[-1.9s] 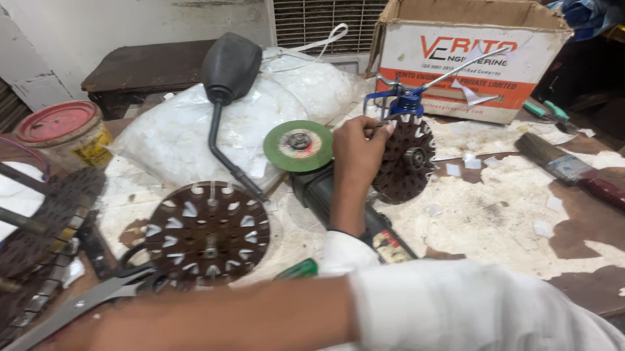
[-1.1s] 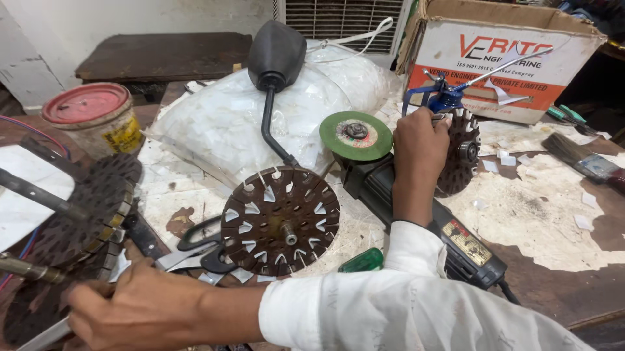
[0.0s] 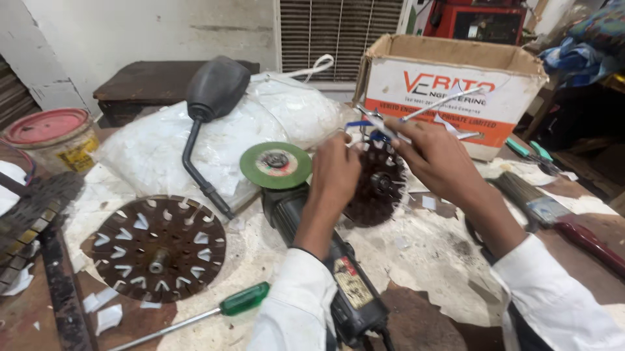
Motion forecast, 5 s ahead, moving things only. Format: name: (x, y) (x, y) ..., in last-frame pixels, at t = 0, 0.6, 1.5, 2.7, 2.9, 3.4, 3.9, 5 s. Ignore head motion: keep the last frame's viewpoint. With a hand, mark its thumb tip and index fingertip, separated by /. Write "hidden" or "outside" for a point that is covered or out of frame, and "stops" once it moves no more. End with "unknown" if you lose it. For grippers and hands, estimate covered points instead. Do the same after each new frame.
small slotted metal stator disc: (376, 181) (362, 179) (365, 178) (368, 180) (368, 179) (368, 181) (358, 184) (355, 182)
large black-handled scissors: (444, 180) (462, 189) (471, 129) (463, 122) (463, 117) (458, 199) (456, 227) (456, 227)
left hand: (357, 144)/(348, 142) (337, 136)/(339, 139) (345, 138)/(344, 135) (349, 133)/(347, 132) (348, 136)/(345, 142) (359, 139)/(343, 150) (346, 140)/(336, 146) (342, 141)/(328, 144)
right hand: (392, 142)/(387, 119) (384, 157)/(381, 142) (385, 141)/(364, 138) (376, 140)/(379, 139) (377, 138)/(372, 135) (396, 154)/(396, 145) (345, 139)/(337, 126) (349, 164)/(347, 129)

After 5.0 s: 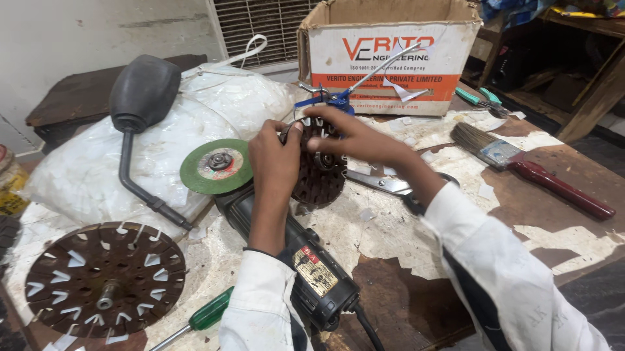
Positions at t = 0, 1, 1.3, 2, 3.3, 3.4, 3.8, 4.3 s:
small white insulation paper piece: hidden (426, 163) (396, 88) (303, 123) (294, 121) (295, 123) (296, 130) (299, 128)
left hand: (296, 124)/(284, 129) (300, 124)/(288, 133) (303, 131)/(286, 134) (293, 115)/(295, 115) (283, 115)/(285, 112) stops
right hand: (307, 146)/(298, 110) (422, 161)/(422, 155) (393, 99)/(393, 99) (309, 133)/(305, 119) (297, 142)/(292, 111) (297, 139)/(290, 110) (304, 145)/(292, 118) (303, 142)/(294, 117)

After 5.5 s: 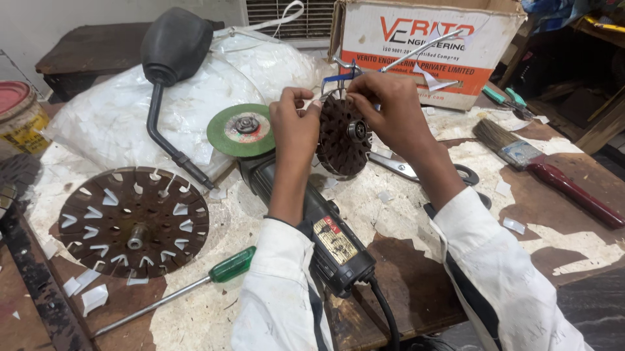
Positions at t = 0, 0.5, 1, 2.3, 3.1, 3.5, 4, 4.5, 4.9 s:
small white insulation paper piece: (343, 95) (331, 97) (328, 102) (340, 98) (347, 97) (344, 106) (342, 109) stops
left hand: (317, 102)/(309, 94) (320, 101)/(329, 102) (326, 104)/(332, 102) (355, 108)/(337, 107) (346, 107)/(335, 108) (329, 91)/(343, 104) (336, 98)/(349, 107) stops
right hand: (348, 95)/(353, 90) (344, 105)/(343, 96) (345, 107)/(339, 97) (348, 120)/(344, 70) (338, 146)/(337, 92) (352, 128)/(342, 88) (351, 116)/(345, 89) (346, 117)/(344, 90) (351, 117)/(343, 90)

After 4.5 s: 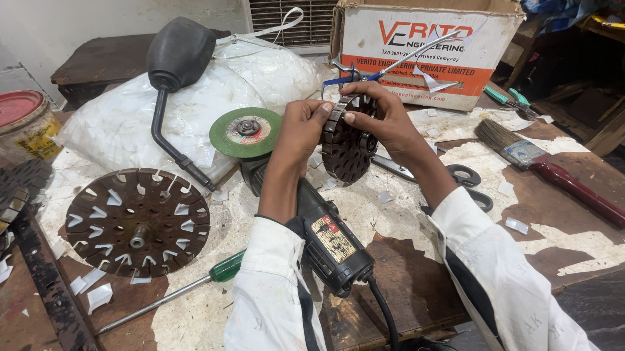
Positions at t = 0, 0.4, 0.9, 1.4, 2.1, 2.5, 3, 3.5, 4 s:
left hand: (334, 99)/(345, 110) (336, 101)/(348, 110) (342, 105)/(353, 110) (338, 107)/(350, 113) (343, 105)/(350, 113) (342, 103)/(349, 114) (337, 110)/(346, 114) stops
right hand: (346, 120)/(344, 93) (351, 120)/(344, 93) (361, 119)/(345, 92) (356, 112)/(351, 96) (362, 115)/(348, 92) (364, 118)/(347, 95) (362, 118)/(347, 97) (363, 115)/(345, 96) (361, 112)/(346, 97)

